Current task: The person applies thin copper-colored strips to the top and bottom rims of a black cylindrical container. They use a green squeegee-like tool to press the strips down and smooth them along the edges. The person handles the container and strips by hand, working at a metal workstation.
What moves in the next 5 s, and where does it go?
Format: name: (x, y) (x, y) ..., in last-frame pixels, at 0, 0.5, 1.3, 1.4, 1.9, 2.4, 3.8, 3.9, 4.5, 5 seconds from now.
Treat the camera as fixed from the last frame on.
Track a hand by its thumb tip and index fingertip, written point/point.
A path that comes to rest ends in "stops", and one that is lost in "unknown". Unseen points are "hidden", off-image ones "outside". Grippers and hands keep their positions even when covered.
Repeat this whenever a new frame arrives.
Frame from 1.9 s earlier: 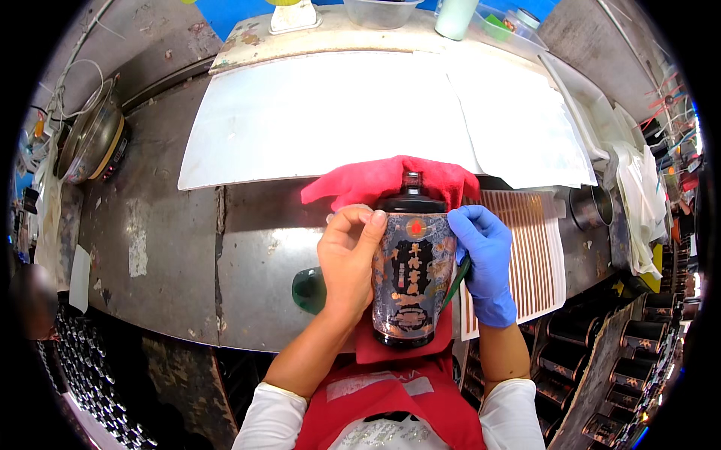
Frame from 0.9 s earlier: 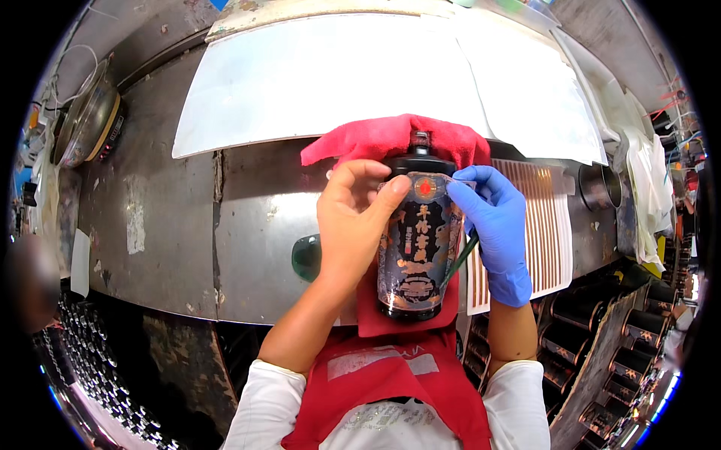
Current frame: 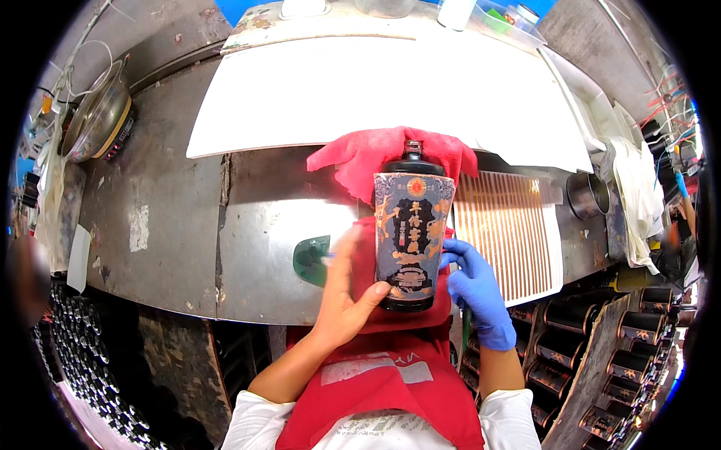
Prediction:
ornate gray and copper label decal: (411, 235) (420, 238) (411, 238) (411, 237) (426, 239) (426, 235) (414, 239) stops
left hand: (384, 283)/(363, 236) (384, 278)/(376, 240) (399, 245)/(372, 184) (404, 248)/(373, 191) (386, 184)/(392, 188) (393, 224)/(392, 188) (399, 191)/(392, 185) (398, 190)/(389, 186) (400, 195)/(390, 175) (398, 202)/(389, 194)
right hand: (438, 275)/(440, 249) (436, 278)/(430, 252) (414, 260)/(456, 186) (414, 261)/(453, 185) (446, 231)/(434, 215) (445, 224)/(431, 216) (434, 252)/(444, 205) (434, 252)/(443, 204) (434, 249)/(438, 210) (437, 248)/(435, 215)

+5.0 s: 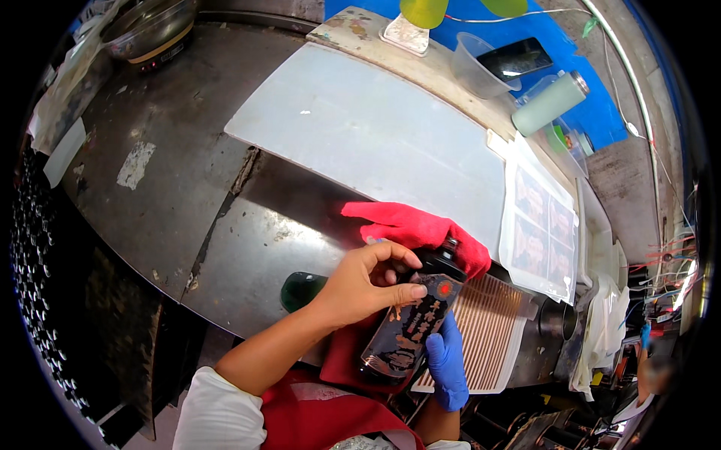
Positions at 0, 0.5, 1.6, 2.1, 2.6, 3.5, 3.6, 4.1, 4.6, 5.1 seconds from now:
left hand: (416, 287)/(410, 275) (412, 291)/(402, 284) (408, 290)/(402, 281) (409, 300)/(405, 292) (404, 311)/(397, 297) (401, 313)/(393, 301) (400, 314)/(392, 301) (409, 301)/(403, 291) (412, 291)/(403, 281) (410, 269)/(401, 266)
right hand: (429, 336)/(431, 299) (433, 335)/(427, 300) (436, 336)/(424, 304) (436, 336)/(423, 307) (438, 333)/(423, 308) (440, 324)/(471, 284) (432, 321)/(470, 282) (433, 318)/(464, 283) (435, 318)/(460, 284) (436, 319)/(454, 284)

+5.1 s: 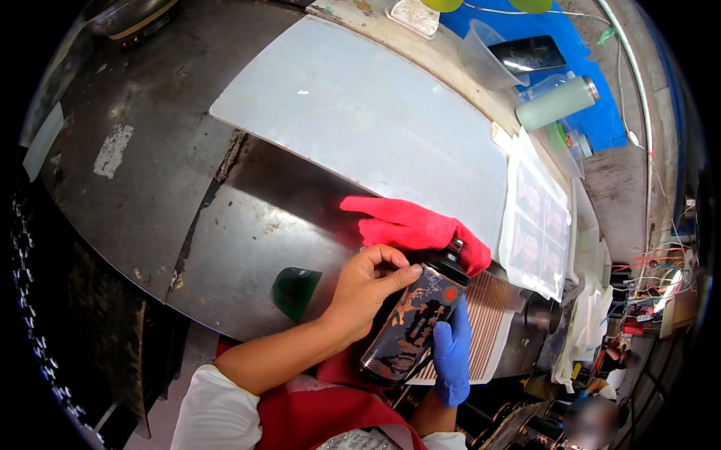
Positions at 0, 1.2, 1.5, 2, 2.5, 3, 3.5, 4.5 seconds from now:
black bottle: (417, 316) (418, 316) (418, 316) (416, 317) (433, 323) (435, 326) (435, 326) (419, 317)
ornate gray and copper label decal: (416, 322) (420, 322) (421, 326) (418, 322) (434, 331) (436, 333) (436, 333) (419, 326)
green squeegee: hidden hidden hidden hidden (451, 327) (480, 337) (396, 371) (435, 336)
green squeegee: (294, 291) (294, 291) (294, 291) (294, 291) (294, 291) (293, 289) (279, 304) (369, 316)
left hand: (413, 269)/(403, 265) (400, 317)/(397, 296) (404, 307)/(394, 299) (397, 280)/(394, 274) (388, 286)/(389, 268) (295, 305)/(293, 269) (287, 303)/(280, 283) (381, 302)/(375, 287)
right hand: (438, 322)/(453, 282) (442, 322)/(438, 287) (442, 323)/(437, 287) (443, 325)/(433, 288) (488, 297)/(451, 289) (470, 353)/(481, 325) (401, 388)/(398, 378) (443, 329)/(457, 310)

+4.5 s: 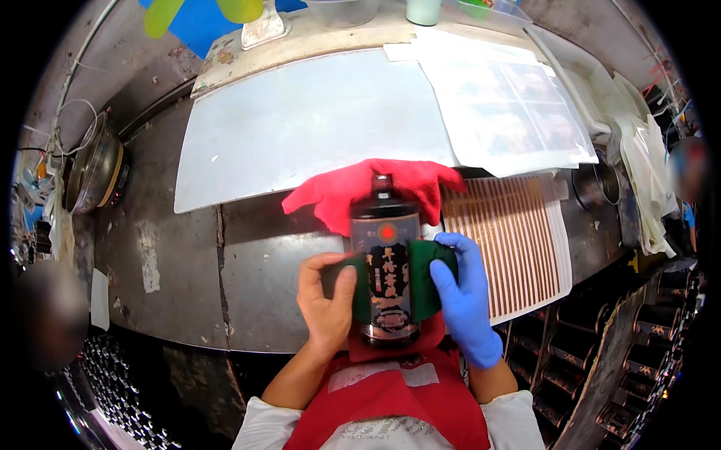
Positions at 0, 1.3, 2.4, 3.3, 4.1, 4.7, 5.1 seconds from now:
black bottle: (386, 267) (409, 256) (380, 258) (390, 265) (386, 273) (396, 265) (403, 248)
ornate gray and copper label decal: (388, 276) (407, 262) (382, 267) (395, 274) (390, 282) (399, 274) (402, 239)
green squeegee: (430, 277) hidden (430, 168) (408, 187) (347, 205) (408, 187) (353, 267)
green squeegee: (348, 286) (360, 292) (311, 296) stops
left hand: (351, 270)/(338, 259) (360, 269)/(349, 260) (360, 326)/(340, 280) (392, 350)/(360, 291) (381, 235)/(373, 208) (386, 210)/(380, 203) (365, 214)/(375, 202)
right hand: (434, 266)/(441, 239) (445, 255)/(437, 238) (434, 184)/(437, 164) (412, 207)/(404, 173) (373, 211)/(342, 186) (409, 198)/(400, 172) (372, 293)/(343, 279)

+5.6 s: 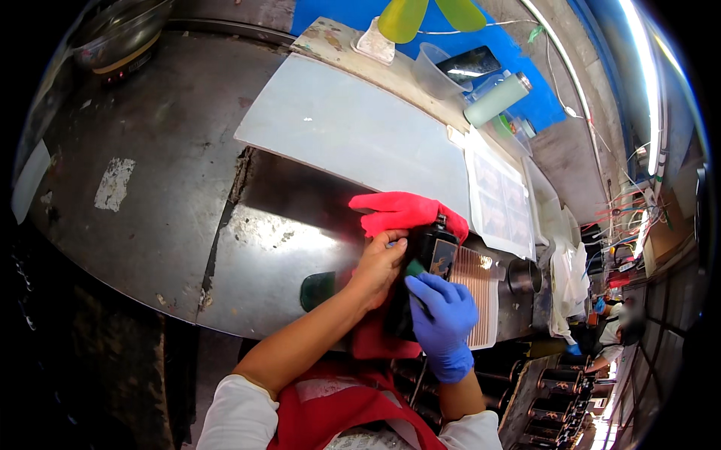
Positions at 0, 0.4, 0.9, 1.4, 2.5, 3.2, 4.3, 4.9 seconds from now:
ornate gray and copper label decal: (443, 265) (443, 267) (436, 281) (436, 284) (436, 284) (436, 284) (424, 286) (431, 285)
green squeegee: (416, 276) (422, 273) (412, 312) (390, 347) (457, 306) (410, 334) (471, 220) (440, 305)
left hand: (403, 240)/(408, 234) (411, 238)/(412, 235) (411, 251)/(408, 240) (367, 279)/(369, 270) (345, 300)/(345, 282) (342, 286)/(344, 270) (374, 340)/(383, 299) (402, 341)/(413, 293)
right hand: (421, 291)/(418, 275) (420, 289)/(419, 276) (410, 331)/(408, 323) (400, 359)/(395, 355) (447, 318)/(459, 305) (414, 340)/(421, 333) (463, 235)/(465, 222) (444, 319)/(453, 316)

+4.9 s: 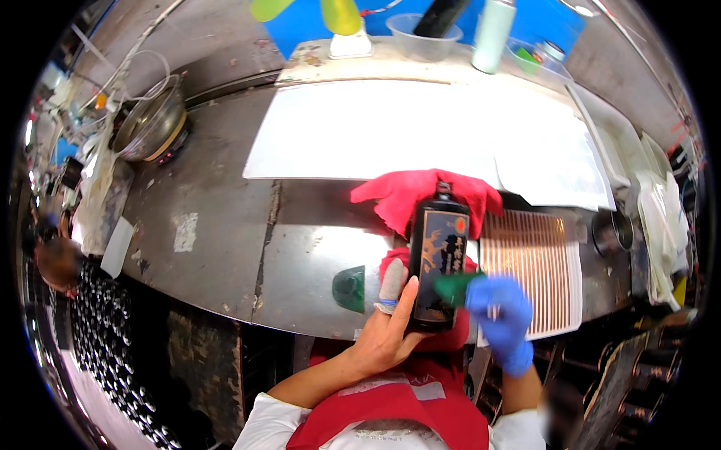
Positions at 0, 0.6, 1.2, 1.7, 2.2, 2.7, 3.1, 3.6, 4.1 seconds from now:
ornate gray and copper label decal: (444, 265) (438, 265) (439, 265) (436, 269) (436, 269) (436, 269) (436, 269) (435, 267) (427, 268)
green squeegee: (458, 288) (457, 264) (494, 317) (515, 317) (494, 352) (477, 365) (486, 353) (515, 365) (541, 357)
left hand: (430, 332)/(416, 278) (415, 326)/(394, 267) (418, 335)/(390, 268) (402, 332)/(385, 251) (387, 226)/(386, 219) (408, 240)/(405, 222) (380, 282)/(382, 254) (424, 326)/(401, 255) (411, 317)/(391, 263)
right hand: (469, 304)/(472, 301) (472, 281)/(478, 277) (504, 315)/(509, 285) (527, 315)/(527, 292) (505, 341)/(504, 321) (485, 356)/(488, 328) (499, 355)/(494, 327) (539, 341)/(529, 340) (561, 326)/(548, 342)

